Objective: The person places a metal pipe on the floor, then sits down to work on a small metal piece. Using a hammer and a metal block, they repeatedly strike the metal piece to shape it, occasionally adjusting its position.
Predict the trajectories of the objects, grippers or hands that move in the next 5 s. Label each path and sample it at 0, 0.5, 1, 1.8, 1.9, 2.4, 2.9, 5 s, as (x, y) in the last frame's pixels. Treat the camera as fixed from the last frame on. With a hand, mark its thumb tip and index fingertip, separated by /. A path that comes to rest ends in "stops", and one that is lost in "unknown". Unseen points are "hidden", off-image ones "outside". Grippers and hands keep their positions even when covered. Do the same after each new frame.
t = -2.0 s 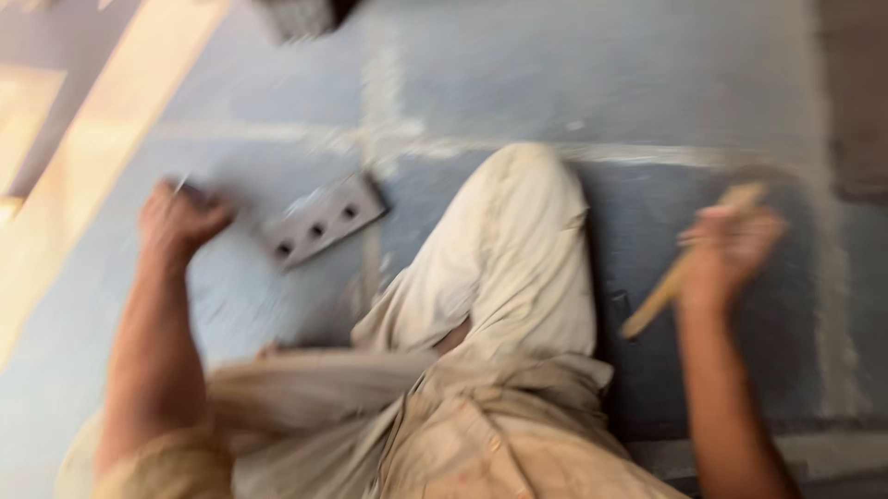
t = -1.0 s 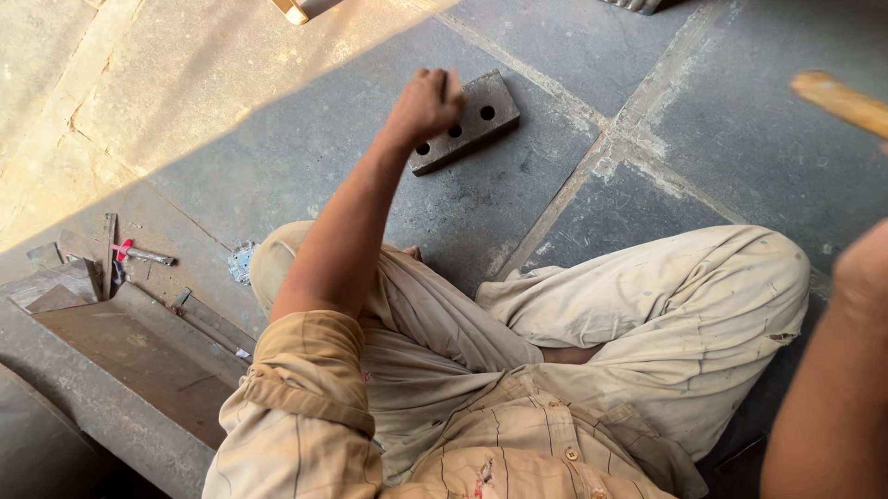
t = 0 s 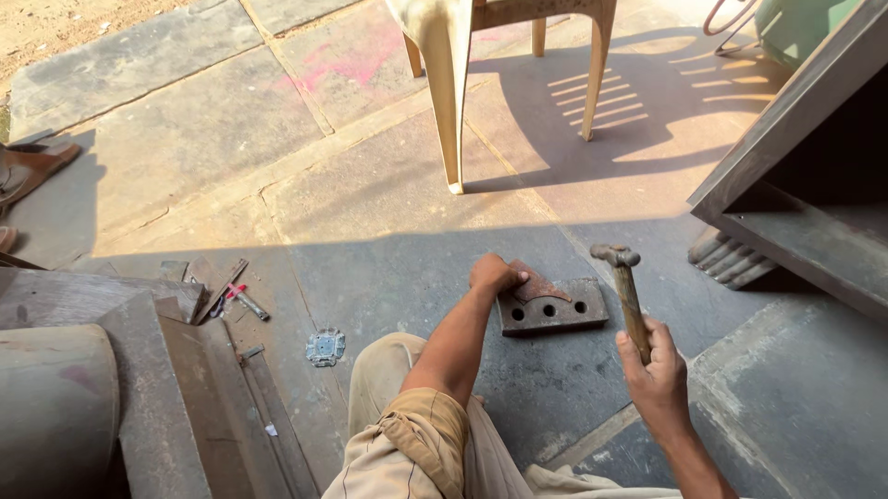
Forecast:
ball-peen hammer with wooden handle: (631, 308) (596, 312) (663, 372) (635, 399) (642, 377) (644, 328) (585, 344) (655, 385)
left hand: (529, 277)/(504, 274) (531, 276)/(506, 271) (530, 277)/(508, 271) (533, 280)/(509, 266) (533, 275)/(510, 263) (533, 286)/(519, 272) (532, 277)/(514, 258) (572, 223)/(561, 233)
right hand: (621, 338)/(634, 325) (592, 342)/(601, 338) (616, 354)/(613, 379) (589, 362)/(584, 387) (599, 355)/(596, 384) (614, 357)/(622, 370) (589, 370)/(606, 383) (617, 404)/(626, 436)

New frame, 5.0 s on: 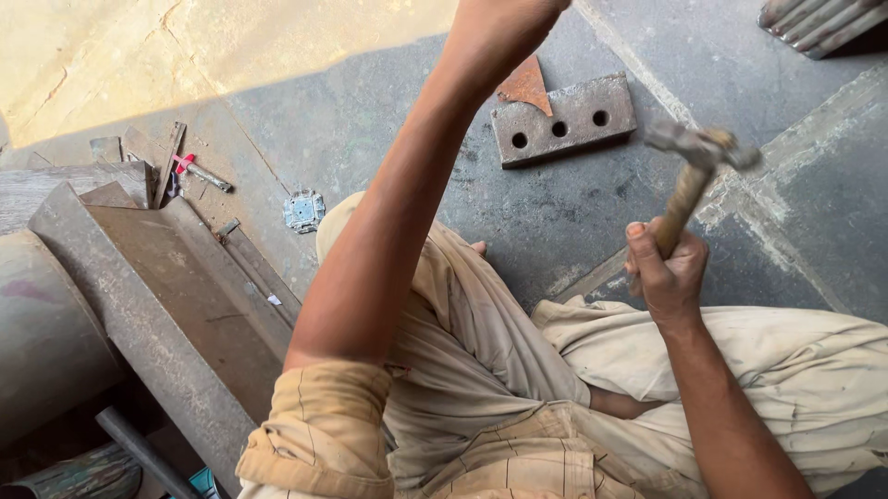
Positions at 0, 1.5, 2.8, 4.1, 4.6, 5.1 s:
ball-peen hammer with wooden handle: (683, 198) (595, 147) (637, 169) hidden (591, 190) (592, 190)
rusty metal plate with curved pointed edge: (524, 83) (550, 84) (567, 128) (565, 102) (578, 96) (574, 104)
left hand: outside (547, 80)/(531, 92) (568, 145)/(538, 104) (567, 146)/(549, 102) (570, 145)/(555, 99) (565, 137)/(552, 101)
right hand: (633, 226)/(640, 258) (592, 180)/(610, 195) (633, 126)/(633, 152) unknown

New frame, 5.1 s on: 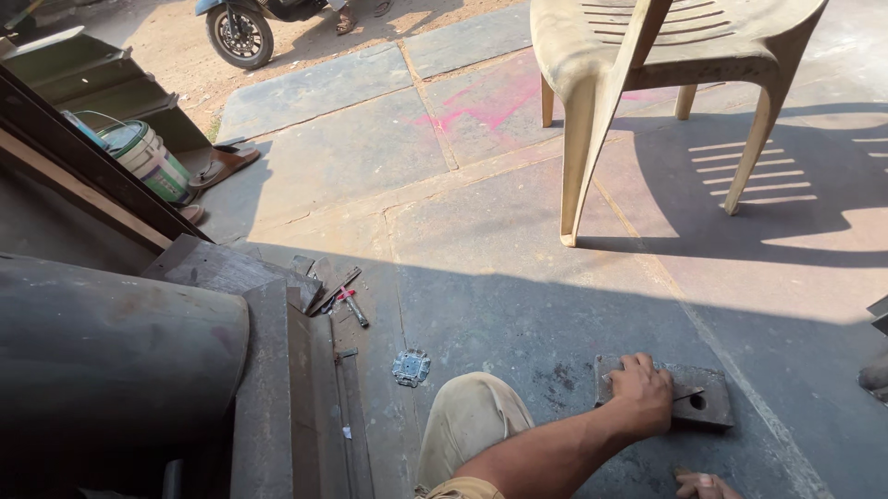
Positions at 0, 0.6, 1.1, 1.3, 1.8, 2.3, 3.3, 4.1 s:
ball-peen hammer with wooden handle: (685, 477) (683, 475) (683, 479) outside outside outside outside hidden
rusty metal plate with curved pointed edge: (677, 385) (673, 387) (667, 391) (668, 390) (648, 388) (651, 395) (644, 385) (629, 381)
left hand: (664, 411)/(655, 374) (655, 411)/(644, 372) (650, 406)/(645, 371) (653, 396)/(644, 361) (630, 370)/(614, 354) (642, 390)/(622, 357) (640, 386)/(630, 348) (611, 370)/(589, 365)
right hand: (681, 438)/(674, 462) (691, 447)/(678, 468) (695, 465)/(678, 478) (697, 472)/(683, 484) (709, 477)/(693, 495) (729, 494)/outside (680, 461)/(671, 480) (639, 433)/(640, 471)

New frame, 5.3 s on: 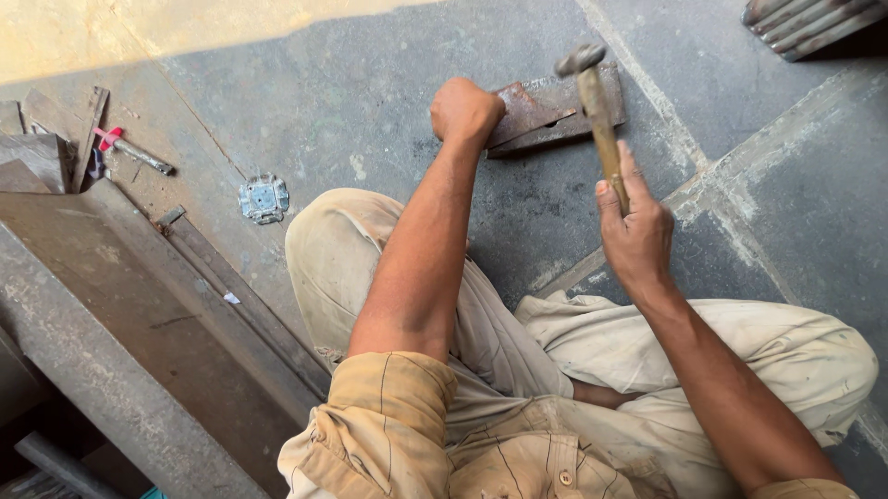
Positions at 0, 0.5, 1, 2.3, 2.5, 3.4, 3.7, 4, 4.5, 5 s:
ball-peen hammer with wooden handle: (604, 136) (569, 136) (638, 162) (616, 175) (624, 190) (585, 169) (573, 227) (583, 238) stops
rusty metal plate with curved pointed edge: (524, 114) (516, 115) (520, 92) (518, 97) (511, 102) (521, 97) (528, 17) outside (331, 233) (311, 235)
blue-backed piece of sandpaper: (264, 198) (264, 198) (264, 198) (264, 198) (264, 198) (264, 198) (264, 198) (264, 198) (264, 198) (269, 176)
left hand: (487, 106)/(472, 104) (487, 104)/(474, 103) (496, 103)/(499, 77) (508, 80)/(489, 79) (501, 80)/(489, 83) (504, 79)/(490, 75) (528, 15)/(495, 15) outside (293, 197)/(271, 201) (270, 163)/(254, 161)
right hand: (596, 187)/(621, 146) (574, 174)/(595, 130) (621, 204)/(638, 172) (605, 208)/(612, 201) (609, 212)/(603, 226) (585, 198)/(595, 213) (603, 240)/(618, 240) (622, 191)/(628, 177) (586, 211)/(590, 198) (600, 212)/(601, 201)

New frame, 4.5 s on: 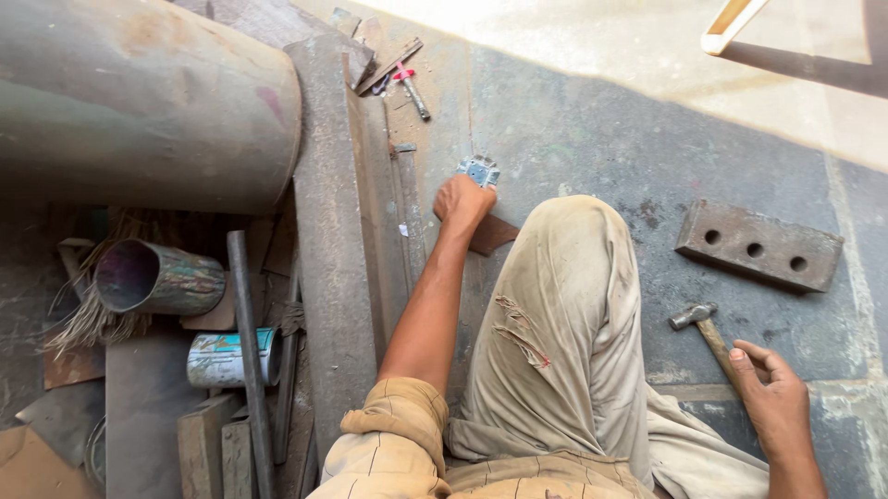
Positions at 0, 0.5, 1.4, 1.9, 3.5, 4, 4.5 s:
rusty metal plate with curved pointed edge: (491, 234) (475, 226) (445, 219) (502, 150) hidden hidden hidden
blue-backed piece of sandpaper: (479, 172) (489, 165) (842, 393) (822, 396) (763, 271) (771, 272) (746, 279)
left hand: (485, 190)/(463, 184) (489, 156)/(475, 149) (488, 184)/(459, 145) (504, 139)/(493, 138) unknown
right hand: (734, 351)/(738, 343) (747, 360)/(748, 352) (822, 387)/(824, 372) (810, 394)/(813, 379) (782, 270)/(781, 269) (791, 272)/(787, 266) (743, 273)/(743, 269)

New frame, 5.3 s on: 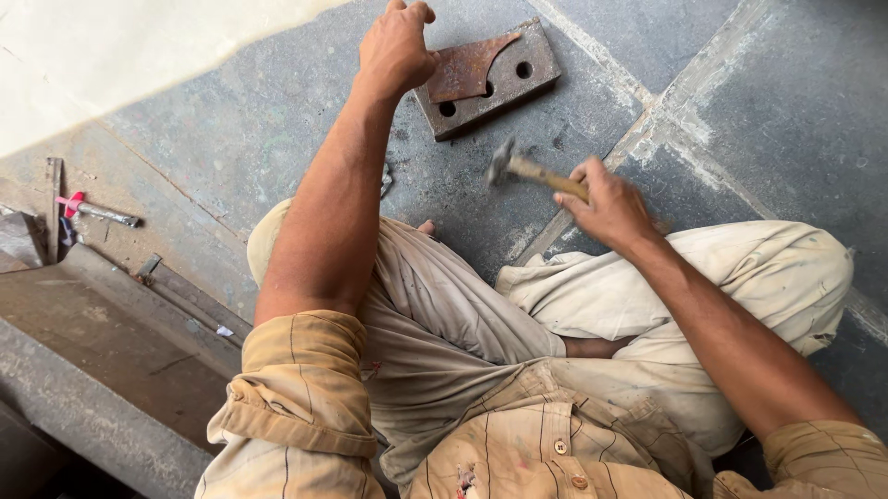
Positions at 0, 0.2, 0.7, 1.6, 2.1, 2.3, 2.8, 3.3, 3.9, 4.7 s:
ball-peen hammer with wooden handle: (566, 186) (639, 137) (677, 175) (670, 157) (628, 153) stops
rusty metal plate with curved pointed edge: (462, 69) (464, 71) (467, 59) (463, 16) (442, 72) (444, 75) (450, 86) (461, 79) stops
short dark metal chisel: hidden hidden hidden hidden (771, 455) (771, 455) (756, 418) (727, 346) (664, 192) (541, 214)
left hand: (433, 61)/(429, 23) (442, 90)/(434, 38) (439, 38)/(448, 39) outside/(518, 6) (443, 59)/(436, 70) unknown
right hand: (558, 198)/(579, 182) (604, 157)/(621, 152) (621, 151)/(600, 172) (622, 134)/(618, 161) (603, 254)/(630, 233) (660, 414)/(671, 409) (731, 406)/(739, 416) (881, 238)/(860, 236) (654, 177)/(641, 172) (609, 173)/(600, 180)

